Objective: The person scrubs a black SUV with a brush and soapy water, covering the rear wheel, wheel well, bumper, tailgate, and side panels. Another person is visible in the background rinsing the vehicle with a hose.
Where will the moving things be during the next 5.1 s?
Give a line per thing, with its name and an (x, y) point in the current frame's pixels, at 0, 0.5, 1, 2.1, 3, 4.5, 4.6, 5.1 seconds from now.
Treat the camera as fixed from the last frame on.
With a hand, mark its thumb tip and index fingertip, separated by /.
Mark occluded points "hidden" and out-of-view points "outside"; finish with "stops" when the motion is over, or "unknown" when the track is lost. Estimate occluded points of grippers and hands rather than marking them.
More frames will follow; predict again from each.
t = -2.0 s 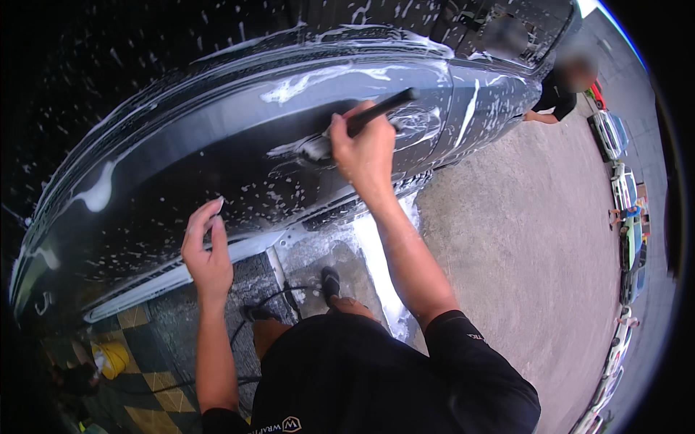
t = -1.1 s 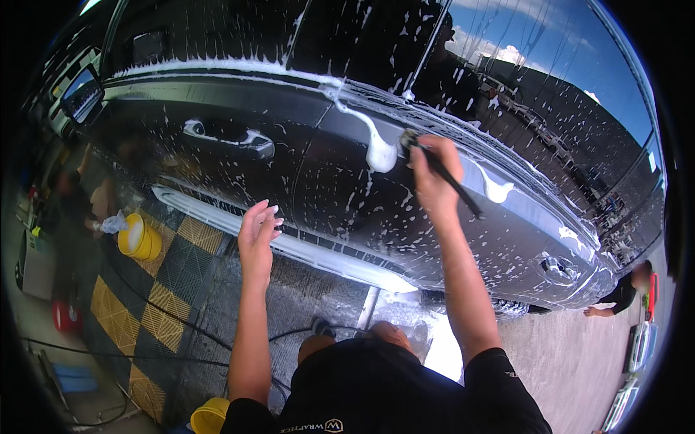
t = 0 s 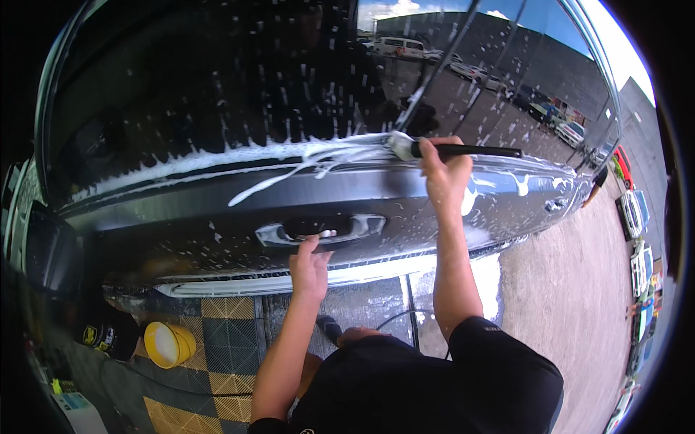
black detailing brush: (454, 150) (375, 139) (431, 229) (372, 274) (331, 137) hidden hidden hidden
left hand: (312, 238)/(312, 233) (332, 242)/(329, 236) (322, 235)/(322, 231) (301, 234)/(310, 228) (326, 234)/(335, 234) (147, 341)/(153, 341) (145, 331)/(151, 331) (158, 358)/(161, 359)
right hand: (410, 141)/(415, 144) (350, 132)/(357, 139) (386, 217)/(392, 220) (363, 247)/(362, 248) (356, 128)/(357, 127) (60, 115)/(61, 109) (57, 121)/(61, 116) unknown

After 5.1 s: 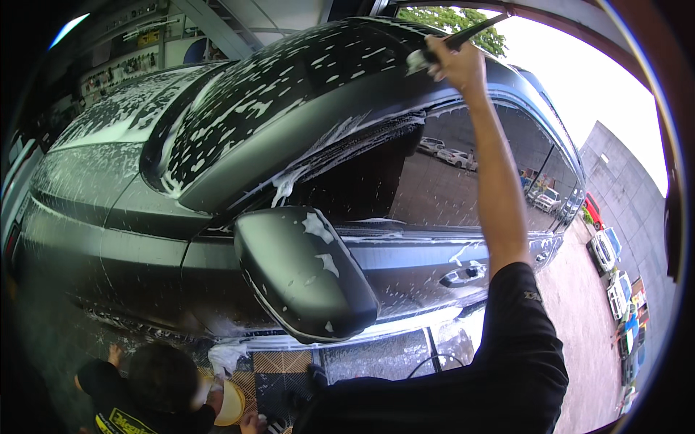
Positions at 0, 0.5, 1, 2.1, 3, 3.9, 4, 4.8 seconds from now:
black detailing brush: (458, 39) (370, 61) (151, 171) hidden hidden hidden hidden hidden
left hand: (253, 413)/(256, 414) outside outside outside unknown
right hand: (425, 37)/(430, 51) (345, 58)/(366, 58) (159, 182)/(167, 168) outside outside unknown

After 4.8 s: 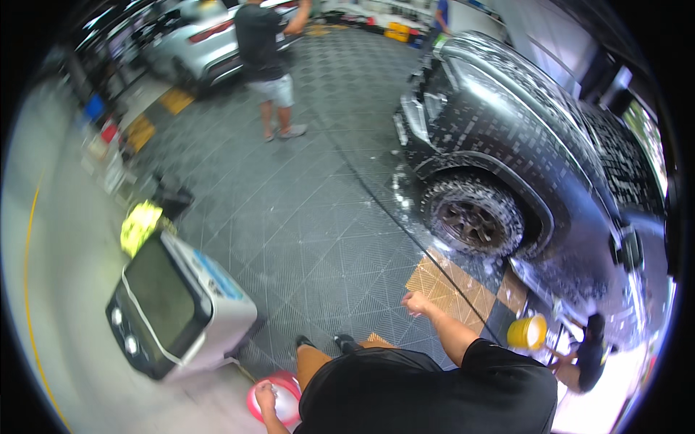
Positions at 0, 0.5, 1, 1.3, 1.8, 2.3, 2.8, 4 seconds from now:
left hand: (270, 383)/(270, 381) (260, 288)/(260, 289) (272, 237)/(270, 240) (308, 211)/(308, 214) (278, 213)/(278, 217) (272, 217)/(273, 220) (281, 228)/(283, 231) (251, 245)/(250, 247)
right hand: (403, 302)/(404, 302) (410, 332)/(409, 333) (433, 383)/(431, 384) (411, 361)/(411, 360) (328, 390)/(329, 388) (361, 362)/(360, 361) (335, 377)/(335, 376) (357, 375)/(354, 375)

